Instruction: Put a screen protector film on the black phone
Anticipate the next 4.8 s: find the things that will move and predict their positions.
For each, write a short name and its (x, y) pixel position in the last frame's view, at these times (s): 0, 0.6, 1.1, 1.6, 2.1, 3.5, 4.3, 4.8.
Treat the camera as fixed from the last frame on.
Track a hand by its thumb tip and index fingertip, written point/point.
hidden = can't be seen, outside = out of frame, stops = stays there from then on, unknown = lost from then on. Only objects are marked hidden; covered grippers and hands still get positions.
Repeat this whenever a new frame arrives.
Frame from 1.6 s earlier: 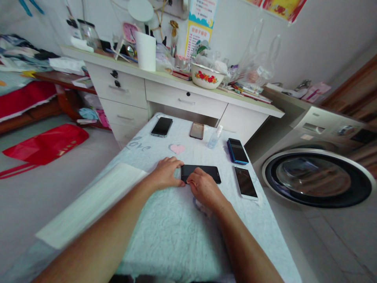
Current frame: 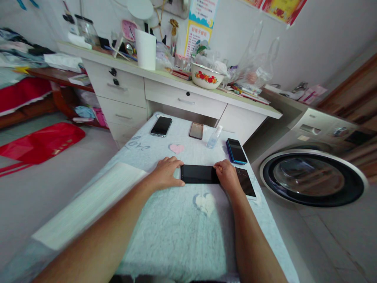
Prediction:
small cleaning wipe: (215, 167) (219, 176) (222, 181) (216, 172) (214, 166) (213, 167) (210, 172) (213, 179)
right hand: (216, 167)/(214, 168) (221, 177)/(218, 177) (222, 182)/(220, 184) (217, 172)/(215, 173) (216, 166)/(213, 167) (215, 167)/(212, 168) (213, 172)/(209, 173) (216, 180)/(212, 181)

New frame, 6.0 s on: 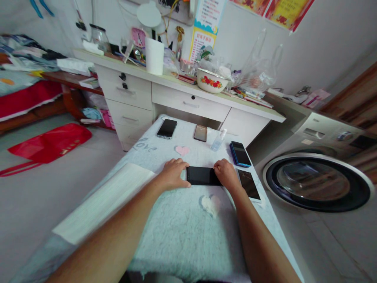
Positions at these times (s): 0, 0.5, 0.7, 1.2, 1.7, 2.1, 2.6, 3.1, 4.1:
small cleaning wipe: (215, 167) (213, 177) (214, 181) (215, 170) (214, 171) (213, 171) (212, 172) (214, 181) (214, 167)
right hand: (217, 167)/(214, 169) (216, 177)/(212, 178) (216, 182)/(213, 184) (218, 170)/(215, 172) (211, 168)/(207, 170) (217, 168)/(213, 169) (216, 172)/(212, 173) (217, 183)/(214, 185) (215, 167)/(212, 169)

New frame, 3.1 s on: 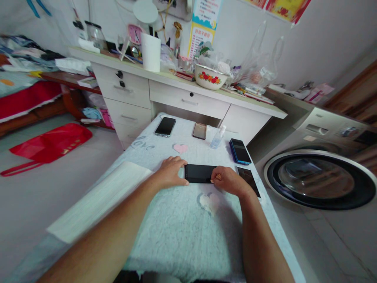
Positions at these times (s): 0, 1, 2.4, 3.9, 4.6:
small cleaning wipe: (213, 179) (213, 165) (210, 172) hidden hidden
right hand: (216, 180)/(213, 183) (214, 165)/(211, 167) (213, 172)/(210, 173) (211, 166)/(209, 168) (212, 167)/(208, 168)

